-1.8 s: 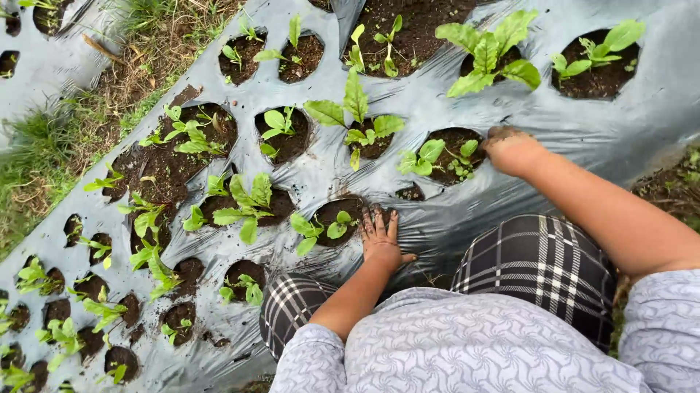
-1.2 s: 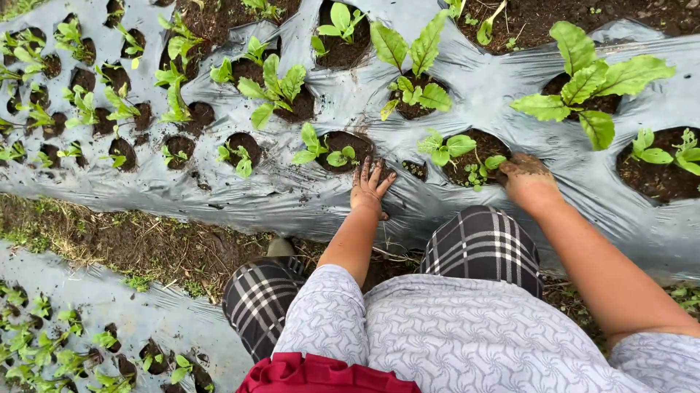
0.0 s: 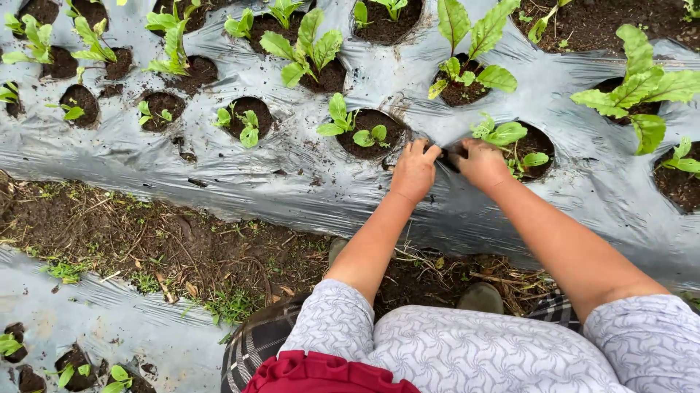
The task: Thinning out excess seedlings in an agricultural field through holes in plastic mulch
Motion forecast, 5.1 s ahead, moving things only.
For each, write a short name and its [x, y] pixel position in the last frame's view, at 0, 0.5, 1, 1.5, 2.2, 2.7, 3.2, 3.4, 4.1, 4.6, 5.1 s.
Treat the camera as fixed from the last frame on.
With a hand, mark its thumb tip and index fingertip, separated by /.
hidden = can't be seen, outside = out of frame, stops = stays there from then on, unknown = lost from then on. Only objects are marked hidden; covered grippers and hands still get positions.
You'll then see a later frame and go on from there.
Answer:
clump of tiny green sprouts with soil: [515, 166] [515, 166] [515, 166] [515, 166] [515, 166] [516, 162] [512, 164] [522, 165] [498, 165] [494, 166] [488, 169]
left hand: [431, 162]/[436, 154] [420, 153]/[416, 151] [423, 160]/[420, 157] [425, 157]/[421, 154] [478, 170]/[481, 164] [481, 188]/[485, 181] [477, 190]/[483, 187] [477, 189]/[484, 187] [472, 188]/[480, 185] [473, 188]/[483, 185] [470, 186]/[479, 181]
right hand: [452, 151]/[464, 148] [456, 154]/[441, 140] [445, 163]/[439, 150] [470, 149]/[467, 144] [542, 167]/[531, 162] [522, 170]/[524, 166] [518, 169]/[516, 157] [528, 176]/[527, 166] [504, 173]/[497, 164] [499, 184]/[498, 173] [484, 172]/[487, 166]

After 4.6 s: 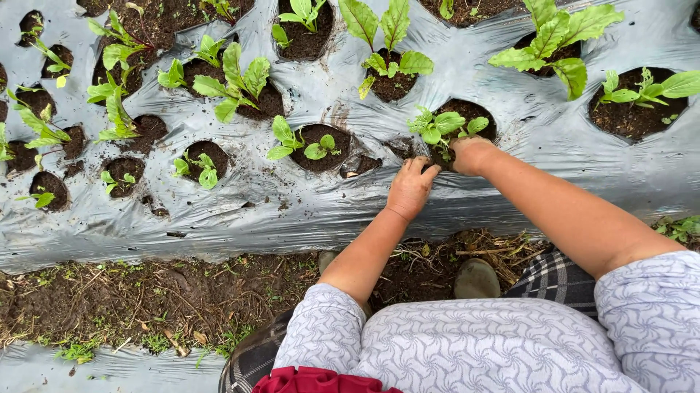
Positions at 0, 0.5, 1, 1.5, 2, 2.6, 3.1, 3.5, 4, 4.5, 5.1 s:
clump of tiny green sprouts with soil: [444, 148] [440, 152] [446, 159] [446, 159] [438, 154] [436, 154] [434, 154] [488, 106] [466, 89] [452, 95] [452, 97]
left hand: [430, 174]/[438, 169] [426, 173]/[432, 166] [424, 176]/[431, 166] [423, 175]/[429, 164] [423, 175]/[431, 164] [424, 175]/[431, 163] [422, 174]/[429, 163] [425, 174]/[431, 163] [440, 122]/[442, 131] [417, 140]/[420, 142] [412, 141]/[414, 142]
right hand: [455, 163]/[454, 152] [439, 156]/[442, 149] [462, 143]/[454, 134] [473, 132]/[462, 126] [447, 151]/[442, 143] [457, 129]/[461, 123] [450, 155]/[444, 144] [499, 118]/[500, 120] [469, 103]/[468, 105] [459, 109]/[446, 105] [465, 106]/[464, 101]

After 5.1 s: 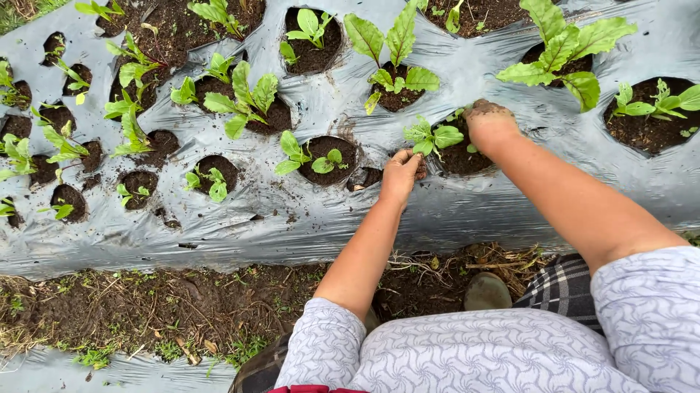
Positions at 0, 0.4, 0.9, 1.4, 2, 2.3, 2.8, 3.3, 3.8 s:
clump of tiny green sprouts with soil: [459, 112] [452, 108] [456, 105] [459, 105] [552, 143] [655, 229] hidden hidden hidden
left hand: [419, 155]/[421, 156] [441, 140]/[423, 116] [427, 159]/[429, 152] [424, 157]/[425, 151] [425, 136]/[425, 131] [420, 137]/[420, 132] [458, 179]/[461, 173] [455, 172]/[459, 158] [462, 158]/[460, 154]
right hand: [473, 120]/[472, 115] [443, 134]/[444, 120] [452, 124]/[455, 113] [456, 119]/[462, 111] [564, 159]/[559, 132] [633, 249]/[653, 246] [489, 149]/[468, 135] [462, 123]/[464, 127] [479, 124]/[478, 122]

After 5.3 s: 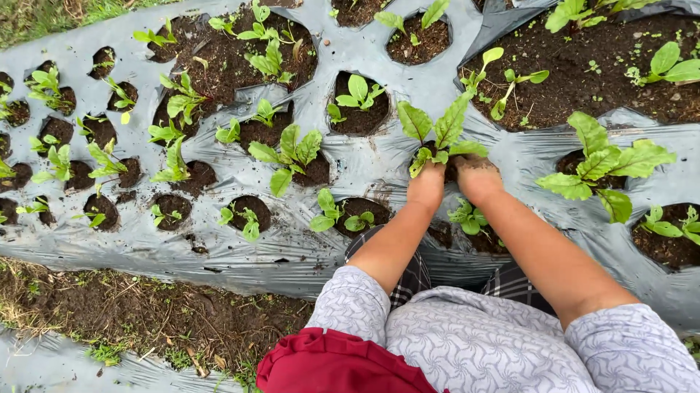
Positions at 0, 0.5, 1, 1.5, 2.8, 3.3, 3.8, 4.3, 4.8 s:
small muddy wad of weeds: hidden hidden hidden hidden hidden [450, 76] [462, 79] [554, 133] outside
left hand: [440, 177]/[442, 170] [400, 150]/[399, 156] [415, 145]/[413, 145] [489, 77]/[489, 79] [521, 112]/[527, 107] [459, 77]/[462, 74] [468, 81]/[471, 74] [559, 140]/[560, 133] outside
right hand: [460, 164]/[457, 163] [443, 146]/[447, 147] [459, 155]/[465, 146] [521, 124]/[518, 112] [590, 96]/[592, 74] [520, 56]/[514, 47] [516, 39]/[520, 34] [573, 129]/[578, 122] outside

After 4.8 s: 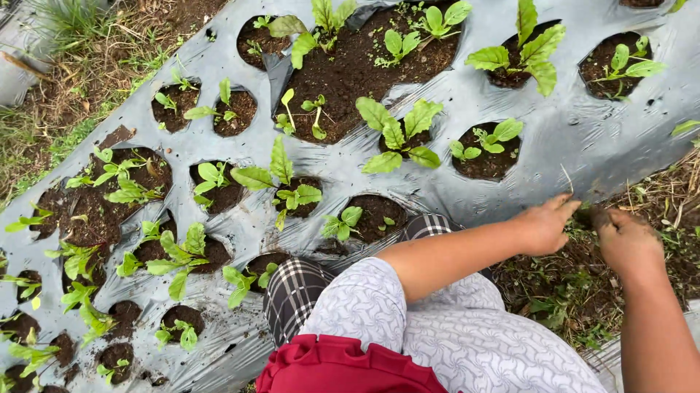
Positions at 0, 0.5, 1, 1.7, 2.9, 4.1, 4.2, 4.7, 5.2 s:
left hand: [559, 241]/[580, 200] [382, 162]/[384, 150] [332, 149]/[323, 135] [359, 132]/[347, 115] [388, 131]/[362, 120] [396, 167]/[398, 160] [396, 160]/[396, 156] [397, 144]/[393, 156] [393, 160]/[393, 164]
right hand: [601, 211]/[605, 214] [474, 172]/[464, 161] [341, 86]/[340, 79] [323, 85]/[319, 79] [465, 101]/[464, 97] [416, 157]/[424, 153] [420, 152]/[429, 152] [427, 154]/[429, 145] [443, 169]/[430, 157]

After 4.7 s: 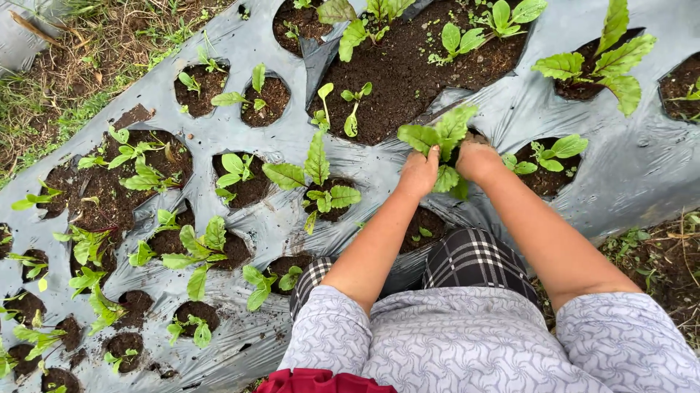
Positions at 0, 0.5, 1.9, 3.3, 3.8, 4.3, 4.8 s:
left hand: [437, 144]/[428, 156] [437, 164]/[432, 166] [450, 208]/[439, 180] [530, 212]/[463, 165] [496, 212]/[475, 180] [526, 209]/[522, 188] [522, 200]/[514, 188]
right hand: [462, 156]/[464, 146] [482, 175]/[469, 160] [546, 208]/[557, 175] [533, 168]/[534, 172] [517, 163]/[514, 164] [553, 166]/[550, 163] [544, 151]/[531, 144]

